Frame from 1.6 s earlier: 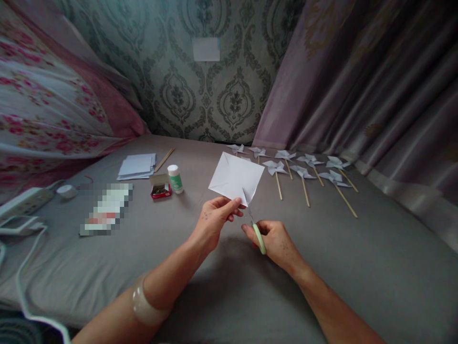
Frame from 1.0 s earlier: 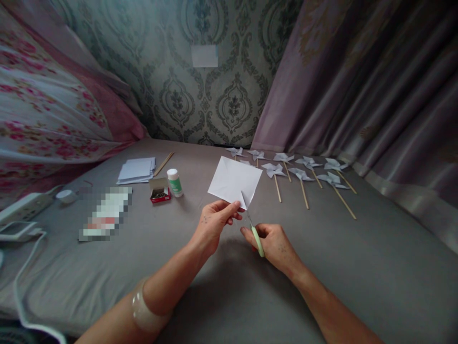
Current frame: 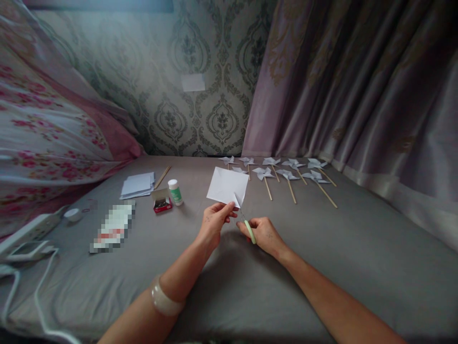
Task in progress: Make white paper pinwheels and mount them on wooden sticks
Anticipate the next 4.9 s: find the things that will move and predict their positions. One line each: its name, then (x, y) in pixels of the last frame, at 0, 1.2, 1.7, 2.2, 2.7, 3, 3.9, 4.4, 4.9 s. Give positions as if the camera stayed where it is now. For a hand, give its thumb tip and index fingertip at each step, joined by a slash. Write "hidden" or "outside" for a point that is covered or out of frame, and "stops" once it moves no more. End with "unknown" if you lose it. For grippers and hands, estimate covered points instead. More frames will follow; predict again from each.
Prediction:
white paper square: (228, 186) (228, 188) (223, 184) (238, 191) (247, 200) (251, 206) (247, 214) (251, 199) (250, 199)
scissors with light green handles: (245, 222) (245, 222) (246, 225) (285, 198) (285, 197) (281, 201) (272, 208) (284, 194) (280, 196)
left hand: (238, 203)/(237, 208) (237, 203)/(235, 209) (234, 201)/(232, 206) (240, 208)/(239, 213) (240, 216)/(241, 222) (236, 217)/(236, 224) (233, 207)/(232, 216) (239, 202)/(237, 209) (250, 215)/(244, 220)
right hand: (237, 224)/(248, 238) (237, 225)/(246, 238) (238, 231)/(247, 240) (273, 193)/(273, 203) (274, 193)/(273, 203) (268, 197)/(270, 206) (259, 209)/(263, 212) (267, 201)/(273, 209) (265, 200)/(269, 208)

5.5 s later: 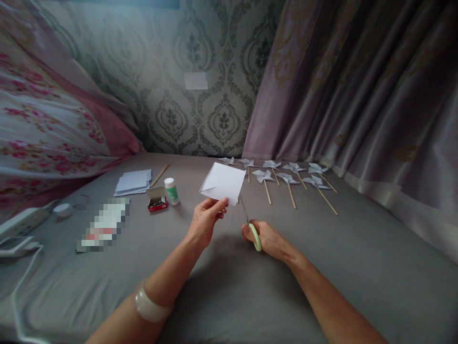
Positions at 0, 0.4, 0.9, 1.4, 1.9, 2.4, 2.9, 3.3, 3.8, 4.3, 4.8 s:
right hand: (238, 228)/(249, 239) (232, 237)/(245, 245) (232, 235)/(246, 245) (232, 234)/(246, 245) (232, 234)/(246, 245) (232, 232)/(247, 243) (232, 232)/(247, 242) (233, 230)/(248, 242) stops

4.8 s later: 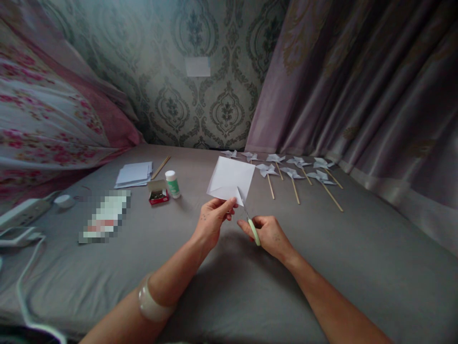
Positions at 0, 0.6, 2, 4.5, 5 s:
white paper square: (231, 180) (230, 180) (230, 182) (236, 215) (233, 226)
scissors with light green handles: (250, 220) (250, 222) (251, 221) (400, 258) (406, 258)
left hand: (238, 200)/(235, 205) (238, 199)/(234, 204) (237, 199)/(234, 204) (228, 215)/(229, 224) (223, 222)/(216, 229)
right hand: (236, 223)/(252, 237) (236, 225)/(251, 238) (238, 224)/(251, 238) (391, 260)/(407, 269) (397, 251)/(413, 270)

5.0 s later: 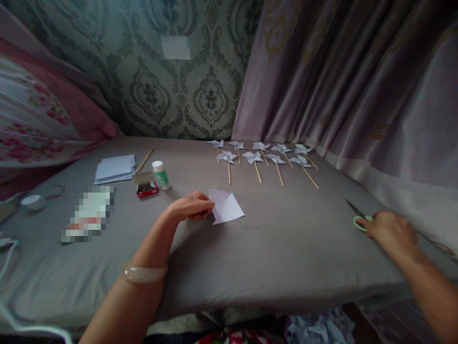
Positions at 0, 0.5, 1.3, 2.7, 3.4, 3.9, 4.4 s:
white paper square: (225, 206) (229, 201) (230, 202) (236, 203) stops
green and white glue stick: (161, 175) (161, 175) (161, 175) (161, 176) (194, 174) (232, 192) (236, 195)
left hand: (215, 208)/(208, 214) (215, 201)/(213, 206) (226, 208)/(225, 209) (165, 176)/(157, 176) (201, 174)/(197, 172) (239, 192)/(227, 191) (244, 196)/(230, 194)
right hand: (357, 217)/(368, 229) (316, 197)/(317, 199) (239, 209)/(236, 208) (240, 214)/(234, 210) (243, 203)/(242, 206) (237, 209)/(236, 195) (237, 208)/(237, 198)

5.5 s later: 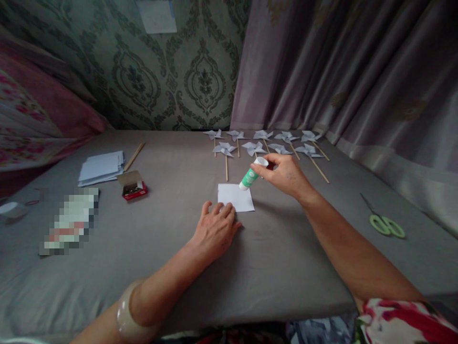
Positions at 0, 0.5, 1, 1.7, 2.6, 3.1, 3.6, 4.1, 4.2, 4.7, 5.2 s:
green and white glue stick: (253, 174) (242, 182) (238, 184) (237, 184) (243, 183) (238, 184) (237, 183) (237, 182) (238, 182) stops
left hand: (240, 223)/(237, 218) (241, 223)/(239, 213) (241, 223)/(238, 214) (239, 220)/(236, 207) (240, 221)/(236, 209) (241, 221)/(239, 208) (240, 221)/(240, 207) (240, 220)/(239, 208) (240, 220)/(239, 207) (239, 220)/(237, 205) (238, 219)/(236, 204)
right hand: (251, 166)/(257, 171) (239, 176)/(244, 180) (232, 181)/(240, 184) (232, 190)/(239, 193) (239, 189)/(244, 191) (233, 188)/(239, 191) (230, 191)/(238, 194) (230, 190)/(238, 193) (230, 190)/(237, 193) (229, 190)/(237, 194) (233, 194)/(237, 194)

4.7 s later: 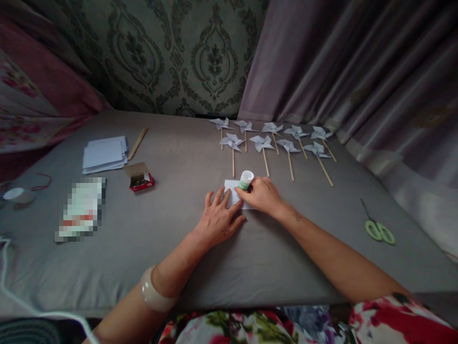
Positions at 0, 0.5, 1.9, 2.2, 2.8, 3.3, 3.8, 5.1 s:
green and white glue stick: (245, 182) (246, 185) (245, 184) (254, 182) (275, 178) (288, 176) (270, 181) (245, 181)
left hand: (244, 218)/(243, 203) (244, 218)/(242, 202) (243, 217)/(242, 201) (244, 217)/(243, 201) (244, 216)/(242, 204) (219, 183)/(219, 195) (241, 209)/(242, 203) (240, 209)/(242, 204)

